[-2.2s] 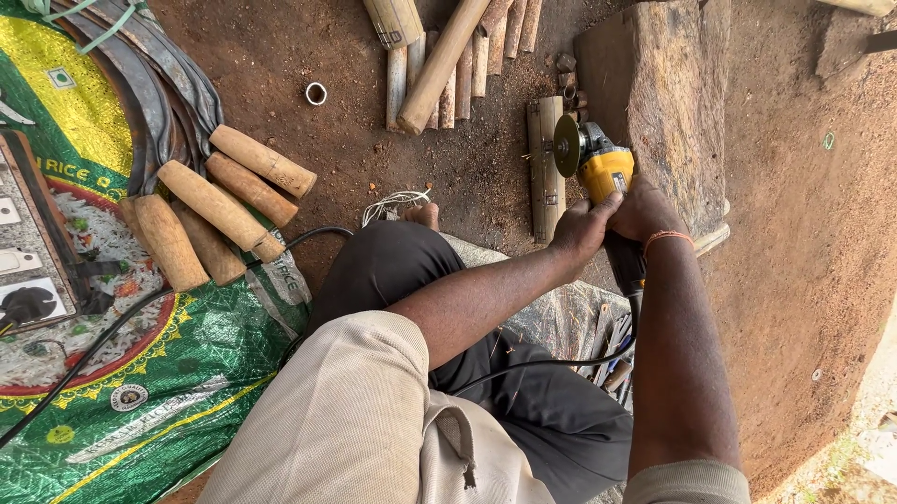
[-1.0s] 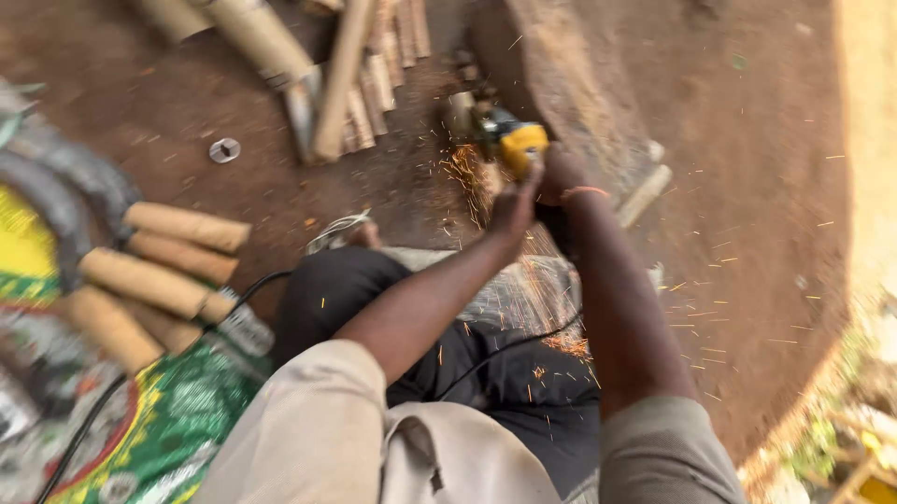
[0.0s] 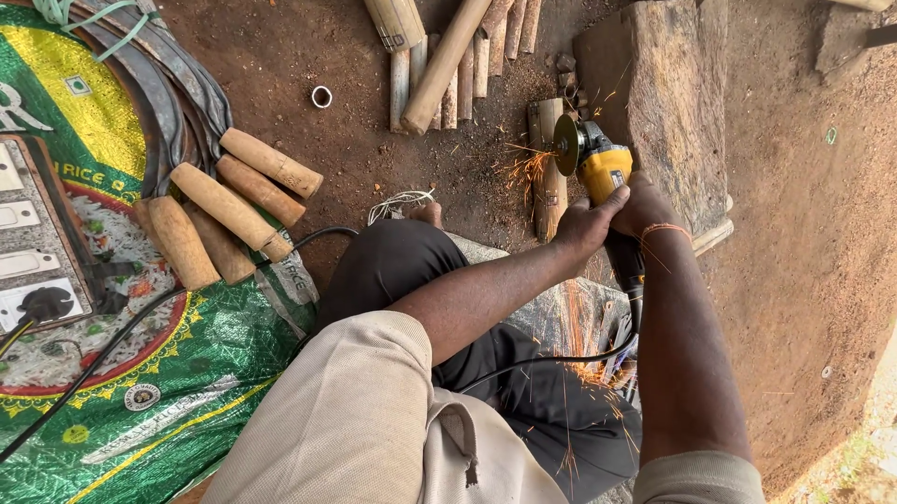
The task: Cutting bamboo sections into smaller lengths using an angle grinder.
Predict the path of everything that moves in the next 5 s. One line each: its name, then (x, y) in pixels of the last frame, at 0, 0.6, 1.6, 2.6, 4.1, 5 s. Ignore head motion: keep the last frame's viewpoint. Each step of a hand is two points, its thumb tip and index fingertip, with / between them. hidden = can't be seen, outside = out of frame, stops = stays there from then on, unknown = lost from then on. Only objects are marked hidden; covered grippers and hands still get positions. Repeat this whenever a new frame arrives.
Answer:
yellow and black angle grinder: (607, 179) (606, 183) (605, 181) (601, 182) (698, 367) (708, 369)
marked bamboo section: (547, 171) (547, 171) (547, 171) (547, 171) (547, 171) (573, 150)
left hand: (621, 192)/(613, 206) (626, 192)/(618, 201) (622, 194)/(614, 203) (616, 196)/(614, 206) (611, 349)/(590, 335) (546, 165)/(589, 172)
right hand: (605, 218)/(627, 190) (604, 216)/(632, 189) (603, 214)/(630, 191) (599, 213)/(630, 191) (693, 388)/(675, 353) (706, 386)/(685, 352)

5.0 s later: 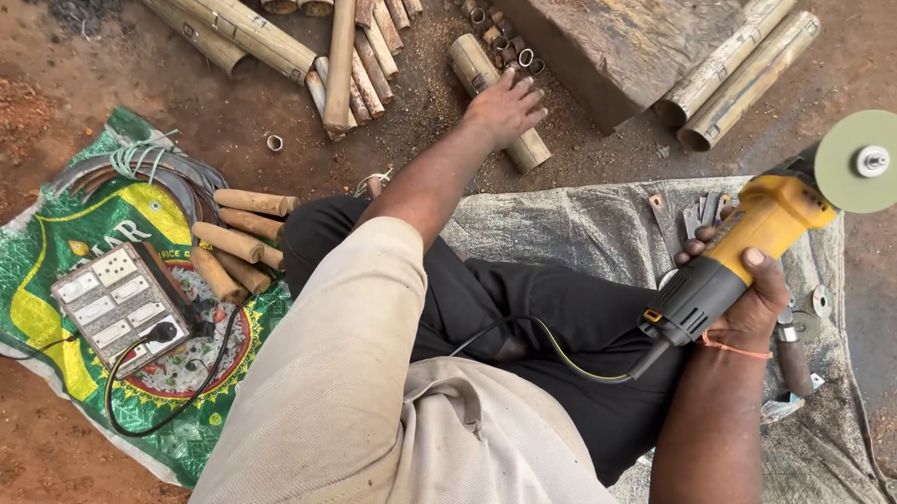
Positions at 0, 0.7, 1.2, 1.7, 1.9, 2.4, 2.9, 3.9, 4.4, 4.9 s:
yellow and black angle grinder: (757, 235) (739, 229) (735, 224) (723, 222) (711, 215) (622, 185) (605, 170) stops
marked bamboo section: (498, 104) (486, 110) (483, 90) (499, 103) (492, 101) (503, 115) stops
left hand: (492, 130)/(543, 108) (484, 121)/(503, 111) (512, 166)/(549, 139) (479, 134)/(502, 94) (492, 150)/(506, 109) (607, 201)/(624, 212) (607, 180)/(627, 195) stops
right hand: (750, 258)/(725, 228) (730, 251)/(710, 225) (726, 246)/(702, 222) (710, 241)/(690, 220) (697, 237)/(683, 212) (603, 216)/(619, 176) (599, 218)/(637, 167) (599, 215)/(642, 165) stops

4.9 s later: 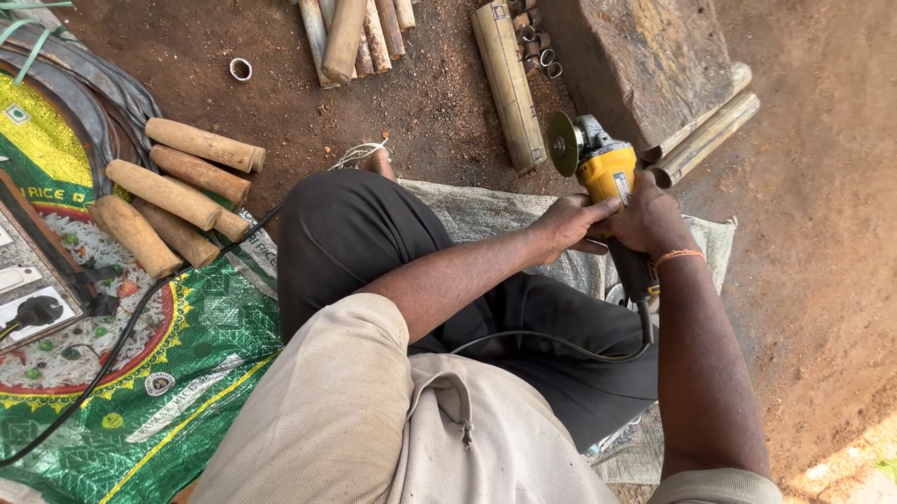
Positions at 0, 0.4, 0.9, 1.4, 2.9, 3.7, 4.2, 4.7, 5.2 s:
yellow and black angle grinder: (608, 181) (593, 177) (589, 173) (588, 169) (605, 174) (605, 175) (601, 175) (601, 179) (674, 217)
left hand: (614, 200)/(612, 211) (600, 194)/(600, 205) (597, 191)/(601, 204) (598, 189)/(603, 201) (614, 194)/(612, 206) (613, 196)/(612, 215) (607, 195)/(612, 214) (608, 199)/(609, 221) (653, 266)/(641, 243)
right hand: (592, 229)/(639, 186) (597, 227)/(612, 195) (582, 225)/(620, 179) (583, 223)/(619, 175) (597, 225)/(636, 187) (605, 224)/(636, 188) (605, 217)/(631, 193) (598, 226)/(630, 197) (642, 246)/(669, 213)

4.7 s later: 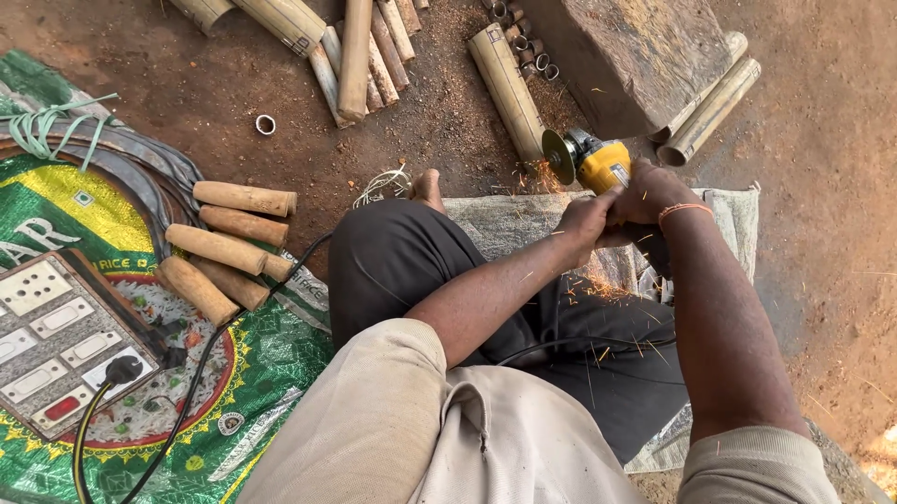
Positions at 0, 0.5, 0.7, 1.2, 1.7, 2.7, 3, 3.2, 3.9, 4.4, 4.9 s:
yellow and black angle grinder: (607, 169) (685, 194) (702, 190) (608, 172) (611, 171) (608, 167) (608, 166) (609, 166) (608, 169) (608, 171) (640, 177)
left hand: (616, 188)/(622, 209) (672, 247)/(657, 226) (580, 285)/(557, 251) (619, 194)/(615, 210) (621, 191)/(621, 210) (619, 188)/(625, 210) (620, 186)/(626, 207) (620, 186)/(627, 206) (618, 187)/(623, 211) (618, 189)/(622, 212) (639, 202)/(635, 213)
right hand: (611, 216)/(639, 182) (657, 228)/(680, 191) (670, 228)/(697, 188) (607, 221)/(634, 180) (613, 222)/(639, 179) (622, 207)/(642, 175) (621, 213)/(641, 172) (621, 213)/(641, 174) (615, 217)/(641, 177) (614, 219)/(637, 178) (623, 216)/(640, 183)

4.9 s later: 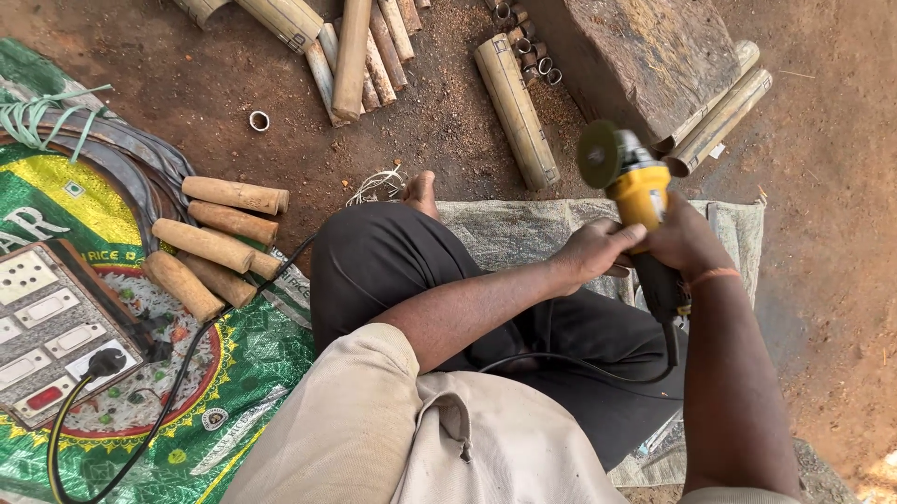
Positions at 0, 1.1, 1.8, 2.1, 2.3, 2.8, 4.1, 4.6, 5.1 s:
yellow and black angle grinder: (642, 204) (600, 194) (619, 203) (641, 216) (639, 218) (624, 197) (565, 69) (561, 63) (564, 57)
marked bamboo section: (516, 112) (516, 112) (516, 112) (516, 112) (511, 103) (513, 111) (492, 103) stops
left hand: (638, 232)/(635, 242) (606, 213)/(603, 227) (617, 227)/(611, 230) (518, 128)/(508, 139) (530, 88)/(477, 91) (534, 135)/(501, 118) (565, 82)/(577, 104) (561, 79)/(573, 98) (563, 73)/(575, 103)
right hand: (622, 244)/(643, 209) (594, 247)/(629, 205) (609, 246)/(642, 206) (620, 255)/(658, 219) (621, 257)/(658, 219) (609, 236)/(641, 197) (577, 113)/(600, 74) (570, 113)/(591, 68) (567, 95)/(570, 55)

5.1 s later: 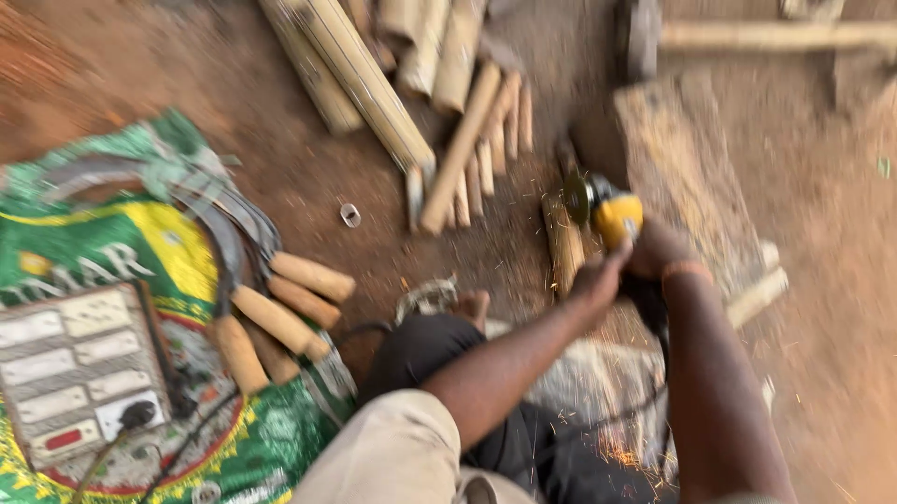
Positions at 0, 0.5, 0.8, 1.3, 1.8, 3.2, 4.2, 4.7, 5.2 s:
yellow and black angle grinder: (619, 223) (616, 228) (618, 232) (623, 234) (620, 237) (626, 238) (761, 381) (725, 476) (730, 473)
marked bamboo section: (563, 245) (563, 245) (563, 245) (563, 245) (563, 245) (563, 245) (563, 245) (579, 279) (568, 262)
left hand: (624, 241)/(623, 261) (626, 242)/(622, 260) (628, 249)/(634, 264) (640, 253)/(636, 263) (636, 253)/(630, 266) (644, 258)/(635, 267) (688, 403)/(677, 362) (608, 298)/(558, 256) (589, 282)/(560, 257)
right hand: (616, 252)/(621, 219) (615, 266)/(635, 238) (616, 273)/(628, 249) (628, 269)/(643, 243) (622, 269)/(636, 242) (624, 273)/(638, 245) (736, 406)/(739, 373) (713, 493)/(695, 455) (723, 494)/(703, 454)

